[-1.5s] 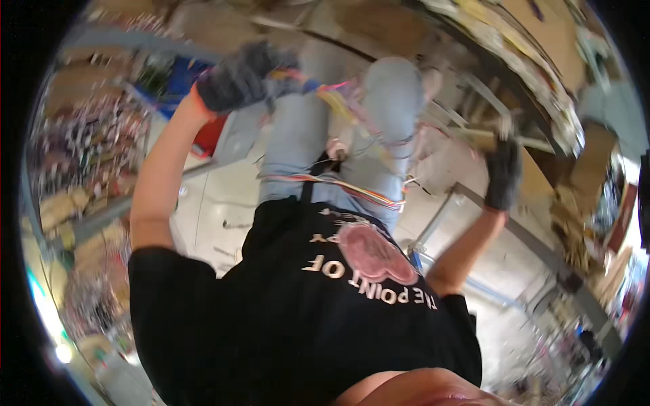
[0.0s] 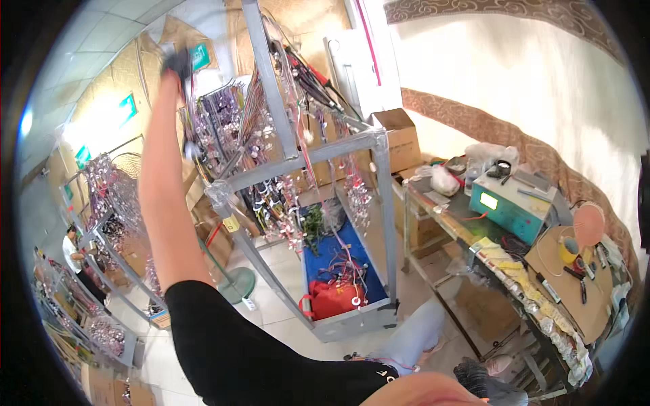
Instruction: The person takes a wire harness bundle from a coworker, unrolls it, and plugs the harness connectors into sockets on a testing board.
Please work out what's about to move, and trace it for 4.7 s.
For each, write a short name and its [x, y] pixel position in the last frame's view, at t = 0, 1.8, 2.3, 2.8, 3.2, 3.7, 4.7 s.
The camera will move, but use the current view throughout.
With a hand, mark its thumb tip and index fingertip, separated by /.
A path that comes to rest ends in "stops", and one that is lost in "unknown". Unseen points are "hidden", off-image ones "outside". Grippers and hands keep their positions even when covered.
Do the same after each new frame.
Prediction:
multicolored wire harness with connectors: hidden [603, 334] [455, 368] [425, 373] [422, 304] [427, 301] [436, 303]
left hand: [196, 51]/[195, 48] [462, 252]/[477, 244] [413, 330]/[419, 318] [423, 298]/[432, 308] [407, 308]/[412, 307] [407, 317]/[416, 308] [417, 319]/[418, 329]

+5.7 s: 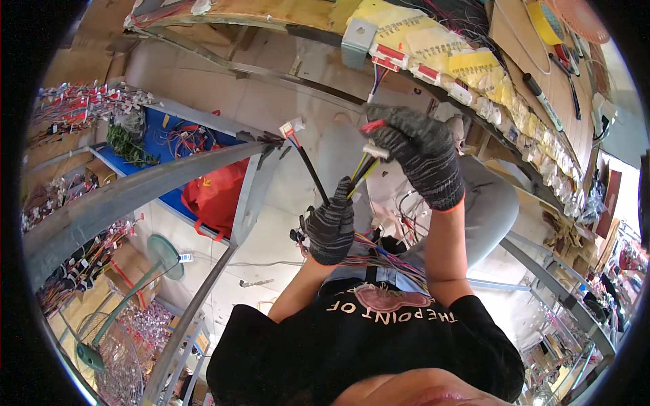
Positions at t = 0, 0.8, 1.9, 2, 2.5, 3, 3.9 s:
multicolored wire harness with connectors: [357, 183] [374, 159] [395, 153] [398, 150] [399, 170] [401, 171] [436, 214]
left hand: [344, 203]/[342, 179] [368, 191]/[376, 174] [390, 178]/[390, 183] [393, 181]/[388, 189] [395, 200]/[386, 199] [412, 199]/[409, 190] [439, 177]/[416, 140]
right hand: [379, 140]/[376, 118] [417, 96]/[408, 95] [444, 109]/[436, 105] [445, 108]/[435, 103] [438, 135]/[430, 121] [457, 128]/[445, 123] [497, 148]/[483, 142]

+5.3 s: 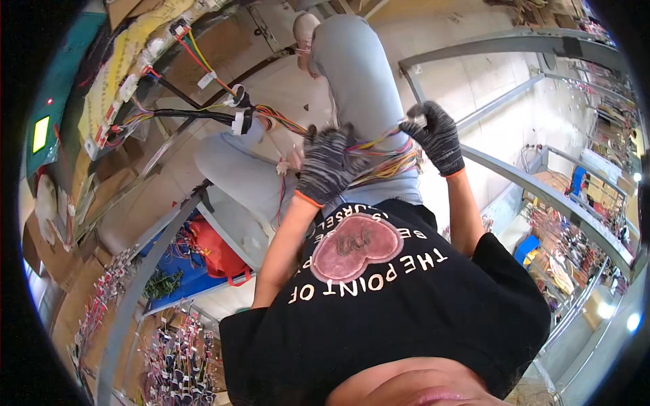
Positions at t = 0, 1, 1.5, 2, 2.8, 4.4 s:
multicolored wire harness with connectors: [284, 122] [264, 92] [251, 77] [272, 119] [245, 115] [272, 121]
left hand: [358, 159]/[343, 132] [365, 119]/[377, 105] [353, 78]/[339, 59] [141, 121]/[148, 117] [133, 131]/[137, 123] [154, 132]/[141, 124]
right hand: [401, 127]/[409, 114] [231, 20]/[222, 27] [352, 72]/[337, 69] [373, 89]/[350, 85] [353, 82]/[336, 83] [345, 97]/[340, 94]

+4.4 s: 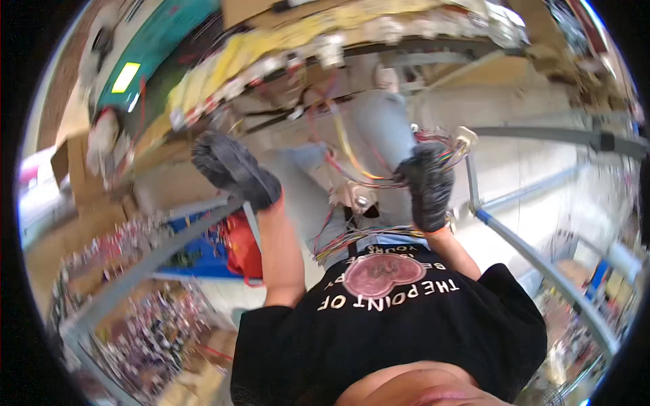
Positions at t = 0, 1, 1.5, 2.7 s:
multicolored wire harness with connectors: [350, 162] [387, 151] [399, 135] [410, 99]
left hand: [246, 130]/[234, 116] [377, 156]/[357, 137] [390, 119]/[378, 105] [371, 68]/[379, 69]
right hand: [412, 161]/[409, 157] [405, 188]/[416, 167] [428, 84]/[430, 67] [495, 111]/[482, 95]

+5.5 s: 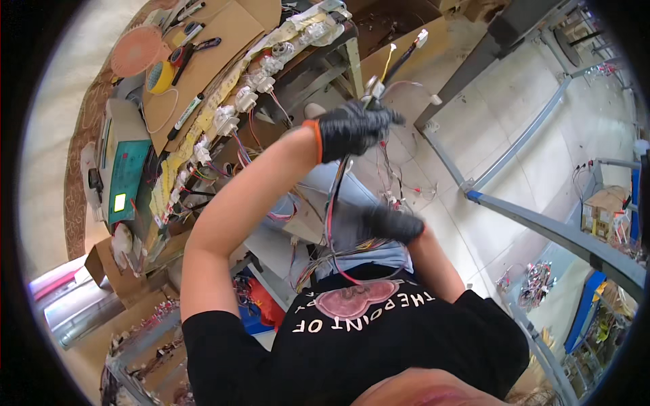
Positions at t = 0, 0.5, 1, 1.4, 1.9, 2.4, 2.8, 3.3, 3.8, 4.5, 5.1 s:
multicolored wire harness with connectors: [289, 198] [293, 169] [296, 165] [291, 160] [289, 163] [292, 174] stops
left hand: [392, 127]/[404, 125] [378, 127]/[375, 109] [368, 143]/[360, 122] [366, 133]/[357, 114] [368, 133]/[355, 115] [368, 137]/[360, 111] [373, 148]/[371, 116] [373, 141]/[367, 113] [372, 132]/[366, 108] [373, 135]/[357, 123] [356, 126]/[344, 113]
right hand: [372, 188]/[354, 179] [417, 68]/[410, 52] [412, 47]/[405, 42] [373, 37]/[373, 27] [368, 34]/[368, 27] [355, 63]/[354, 57] [354, 41]/[351, 55] [359, 45]/[354, 53] [333, 58]/[330, 56] [337, 48]/[337, 54] [336, 47]/[335, 52]

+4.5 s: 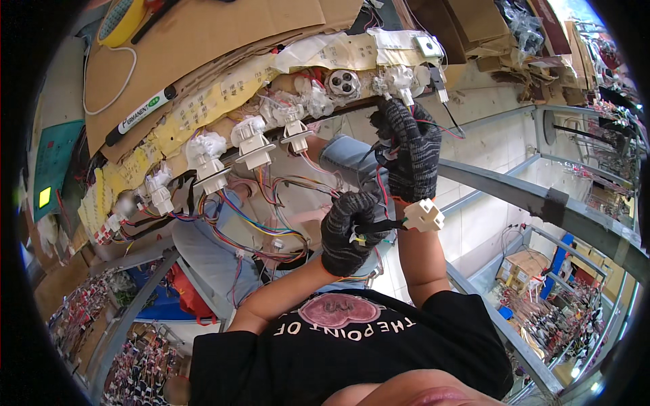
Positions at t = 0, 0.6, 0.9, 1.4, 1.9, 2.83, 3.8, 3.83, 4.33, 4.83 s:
multicolored wire harness with connectors: [269, 223] [270, 223] [272, 222] [268, 223] [265, 219] [264, 215] [258, 227] [258, 227] [246, 218] [257, 219]
left hand: [380, 223]/[368, 203] [371, 216]/[363, 195] [363, 210]/[354, 177] [362, 203]/[354, 175] [347, 194]/[324, 167] [375, 199]/[377, 158] [178, 261]/[174, 249] [170, 260]/[166, 249] [153, 243]/[157, 237] [165, 207]/[161, 205]
right hand: [394, 105]/[385, 109] [393, 103]/[382, 102] [393, 115]/[386, 110] [357, 162]/[356, 150] [351, 153]/[342, 141] [382, 105]/[380, 85] [385, 88]/[377, 43] [383, 86]/[376, 43] [396, 78]/[399, 39] [400, 84]/[393, 40]

